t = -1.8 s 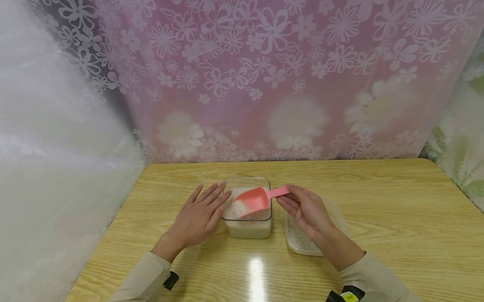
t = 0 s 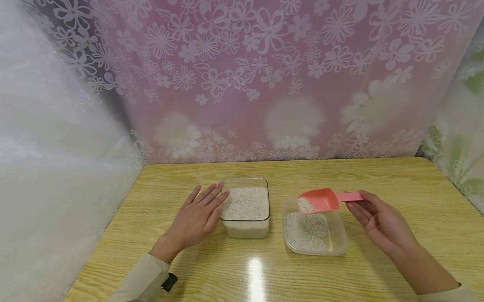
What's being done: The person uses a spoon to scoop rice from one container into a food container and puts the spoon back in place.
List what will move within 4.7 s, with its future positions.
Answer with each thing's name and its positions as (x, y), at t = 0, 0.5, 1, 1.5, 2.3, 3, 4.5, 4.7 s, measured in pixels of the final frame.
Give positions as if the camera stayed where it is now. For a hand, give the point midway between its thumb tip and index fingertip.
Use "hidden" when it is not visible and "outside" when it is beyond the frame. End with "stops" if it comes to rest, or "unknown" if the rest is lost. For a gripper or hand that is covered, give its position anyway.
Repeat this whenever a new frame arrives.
pink plastic scoop: (327, 200) (351, 211) (356, 214) (357, 214) (356, 215) (356, 214) (355, 208) (353, 203)
right hand: (363, 193) (389, 203) (394, 205) (395, 205) (395, 205) (395, 203) (396, 197) (395, 194)

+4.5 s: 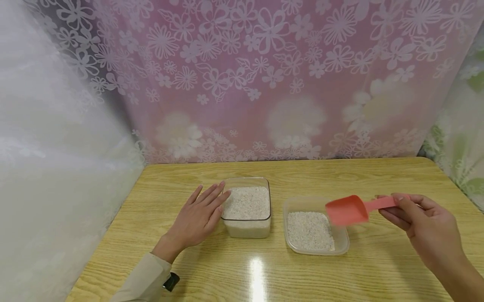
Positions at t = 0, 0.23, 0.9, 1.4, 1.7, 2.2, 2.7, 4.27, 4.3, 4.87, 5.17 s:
pink plastic scoop: (356, 208) (355, 203) (329, 191) (303, 184) (287, 183) (271, 187) (260, 194) (249, 205) stops
right hand: (398, 197) (396, 194) (369, 182) (340, 174) (323, 171) (305, 173) (290, 177) (274, 188) (274, 188) (277, 187) (281, 187)

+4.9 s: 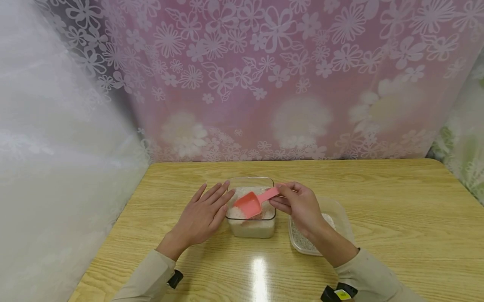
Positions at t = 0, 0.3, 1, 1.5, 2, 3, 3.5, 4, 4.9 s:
pink plastic scoop: (254, 203) (256, 202) (264, 197) (273, 191) (297, 190) (357, 214) (363, 219) (364, 222) (368, 222)
right hand: (282, 188) (286, 187) (296, 184) (307, 181) (332, 182) (393, 203) (399, 206) (402, 205) (405, 203)

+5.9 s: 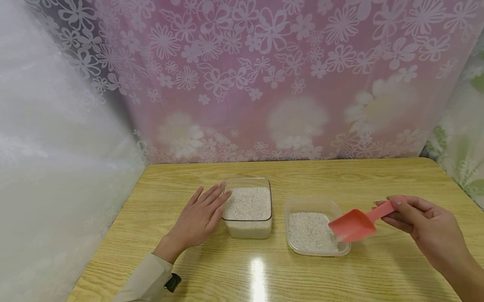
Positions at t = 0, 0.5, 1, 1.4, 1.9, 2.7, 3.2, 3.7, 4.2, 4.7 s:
pink plastic scoop: (361, 222) (360, 223) (355, 203) (336, 193) (307, 187) (264, 196) (253, 203) (248, 206) stops
right hand: (394, 202) (392, 202) (394, 189) (378, 183) (345, 175) (297, 179) (281, 187) (274, 190) (274, 190) (280, 190)

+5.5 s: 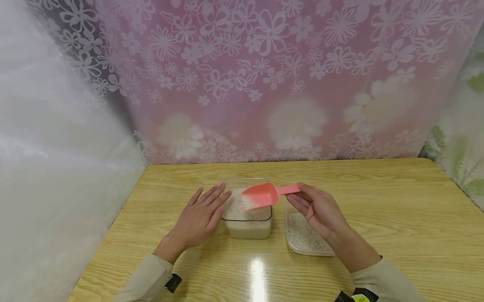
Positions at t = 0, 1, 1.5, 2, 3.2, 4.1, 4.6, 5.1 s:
pink plastic scoop: (267, 195) (333, 213) (338, 228) (336, 222) (343, 221) (334, 195) (319, 185) (290, 182)
right hand: (300, 184) (368, 203) (374, 211) (367, 202) (368, 199) (369, 180) (356, 171) (325, 169)

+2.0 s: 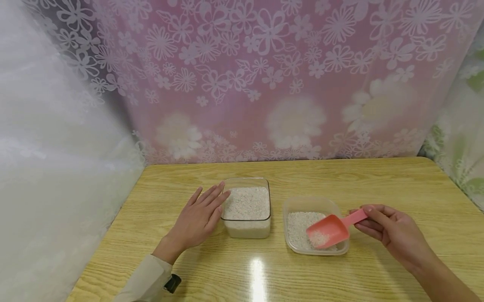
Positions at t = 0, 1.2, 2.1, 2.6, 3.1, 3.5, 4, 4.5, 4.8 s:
pink plastic scoop: (335, 229) (341, 228) (333, 201) (317, 190) (288, 187) (267, 191) (254, 201) (247, 206) (247, 206)
right hand: (368, 209) (369, 206) (370, 187) (356, 177) (324, 174) (300, 175) (280, 183) (270, 189) (272, 189)

